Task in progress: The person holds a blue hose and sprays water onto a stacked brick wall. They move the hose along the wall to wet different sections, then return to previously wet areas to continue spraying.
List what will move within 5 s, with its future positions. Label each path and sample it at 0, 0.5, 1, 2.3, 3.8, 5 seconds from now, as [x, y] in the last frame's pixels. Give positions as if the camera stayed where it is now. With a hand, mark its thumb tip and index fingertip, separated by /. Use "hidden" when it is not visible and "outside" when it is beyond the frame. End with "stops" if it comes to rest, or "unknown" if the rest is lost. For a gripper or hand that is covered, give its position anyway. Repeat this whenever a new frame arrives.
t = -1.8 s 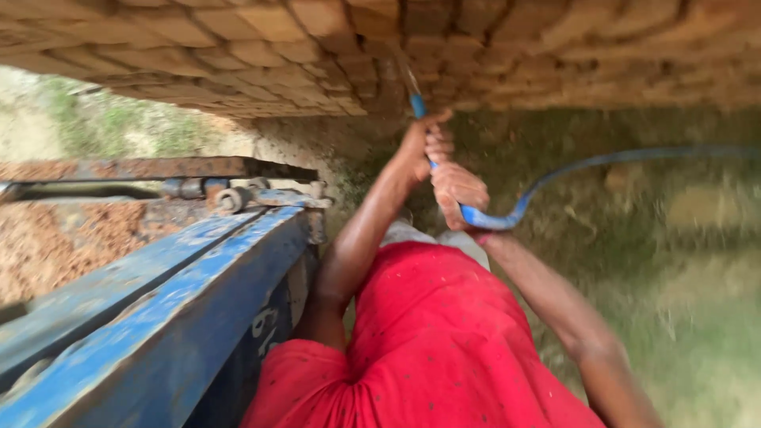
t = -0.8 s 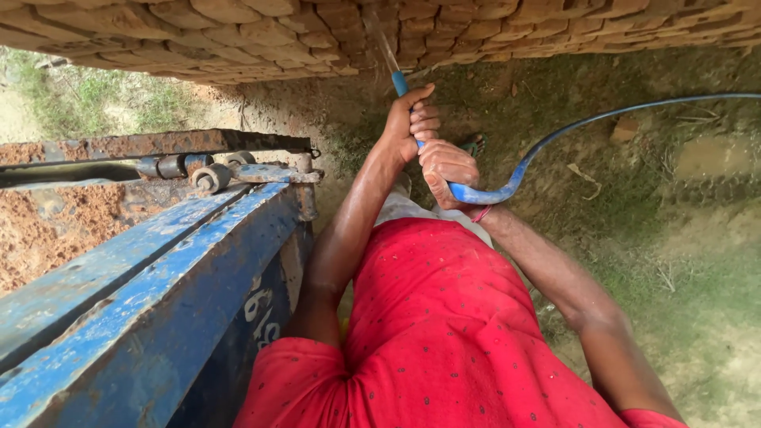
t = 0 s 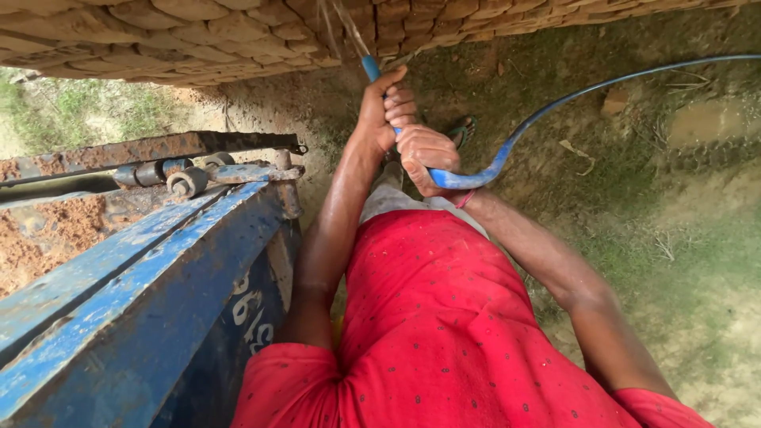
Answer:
blue hose: [446, 180] [453, 184] [443, 187] [488, 204] outside outside
left hand: [399, 68]/[383, 94] [408, 77]/[391, 103] [393, 83]/[378, 109] [449, 97]/[432, 119] unknown
right hand: [402, 162]/[411, 168] [408, 167]/[418, 171] [395, 170]/[406, 176] [444, 184]/[450, 190] outside outside

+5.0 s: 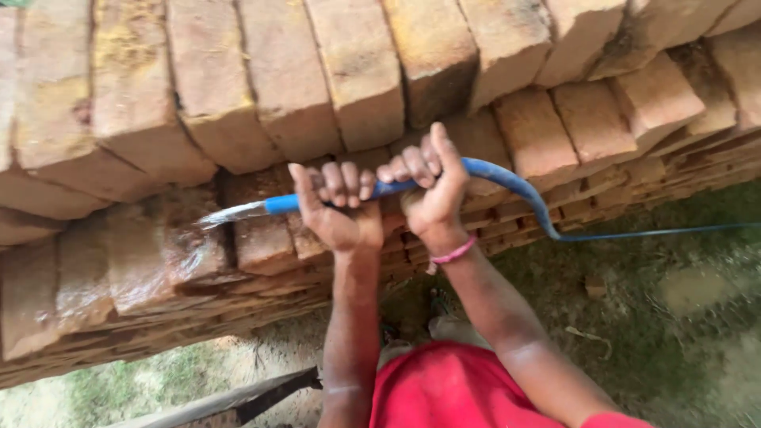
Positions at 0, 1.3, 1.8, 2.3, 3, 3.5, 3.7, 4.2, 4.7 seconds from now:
blue hose: [480, 169] [485, 177] [475, 171] [453, 175] [450, 177] [457, 177] stops
left hand: [288, 169]/[321, 197] [286, 181]/[321, 206] [289, 178]/[324, 204] [275, 182]/[311, 204] [271, 177]/[312, 202] [275, 175]/[314, 197] [276, 175]/[315, 197] [275, 175]/[315, 198] [281, 166]/[318, 196]
right hand: [447, 125]/[440, 166] [452, 137]/[442, 179] [456, 131]/[443, 173] [448, 131]/[433, 173] [450, 129]/[435, 169] [455, 125]/[441, 167] [455, 124]/[441, 167] [454, 124]/[441, 167] [464, 118]/[444, 160]

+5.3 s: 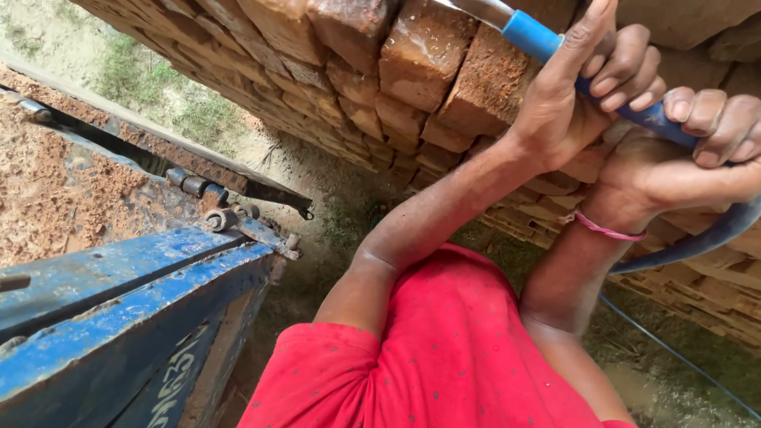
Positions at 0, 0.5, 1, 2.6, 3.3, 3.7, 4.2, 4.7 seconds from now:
blue hose: [744, 212] [751, 205] [754, 201] [759, 204] [757, 209] [757, 205] stops
left hand: [593, 6]/[575, 77] [587, 3]/[576, 79] [568, 8]/[567, 77] [554, 12]/[559, 82] [554, 15]/[561, 84] [552, 15]/[558, 83] [552, 12]/[560, 80] [552, 7]/[560, 77]
right hand: outside/[728, 152] outside/[726, 155] outside/[703, 162] outside/[698, 165] stops

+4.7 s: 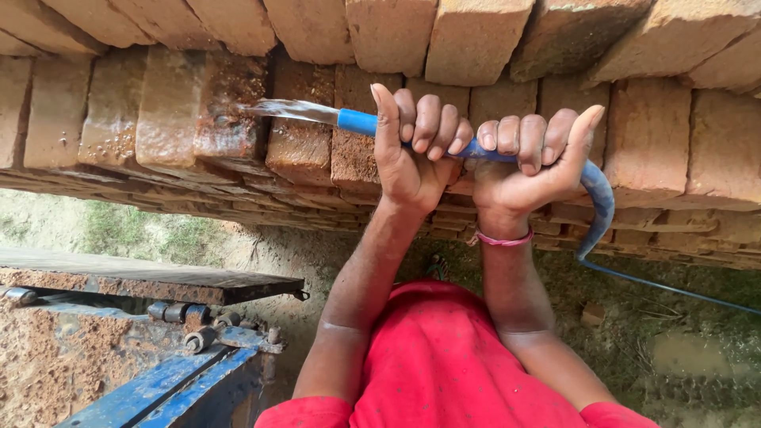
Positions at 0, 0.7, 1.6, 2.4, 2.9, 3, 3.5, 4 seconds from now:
blue hose: [594, 181] [584, 178] [574, 180] [582, 170] [421, 65] [426, 91] [453, 103] [478, 125]
left hand: [369, 88]/[403, 134] [362, 82]/[396, 128] [363, 68]/[392, 111] [323, 37]/[355, 90] [201, 44]/[221, 74] [221, 37]/[241, 78] [239, 40]/[280, 79] [266, 44]/[294, 87]
right hand: [608, 118]/[548, 161] [609, 111]/[549, 150] [588, 99]/[556, 124] [569, 76]/[552, 102] [369, 20]/[362, 64] [389, 35]/[374, 75] [434, 24]/[413, 75] [465, 39]/[454, 77]

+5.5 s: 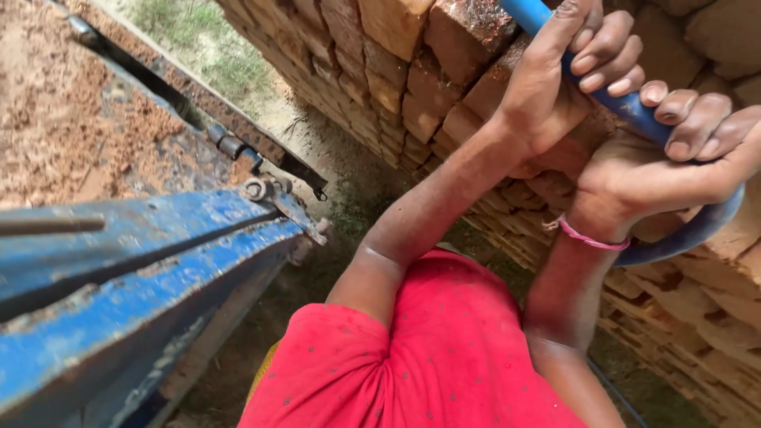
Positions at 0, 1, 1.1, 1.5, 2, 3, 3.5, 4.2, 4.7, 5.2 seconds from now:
blue hose: [718, 212] [736, 193] [741, 190] [730, 196] [727, 203] [736, 198] [736, 198] [739, 193] [734, 199] [733, 202]
left hand: outside/[571, 44] outside/[566, 49] outside/[567, 46] outside/[564, 53] outside/[562, 58] outside/[571, 53] outside/[571, 50] outside/[577, 48] outside/[571, 50] outside/[570, 54]
right hand: outside/[708, 150] outside/[687, 161] outside/[687, 158] [760, 135]/[676, 164] outside/[685, 164] outside/[692, 161] outside/[686, 162] outside/[690, 160] outside/[690, 159] outside/[686, 164]

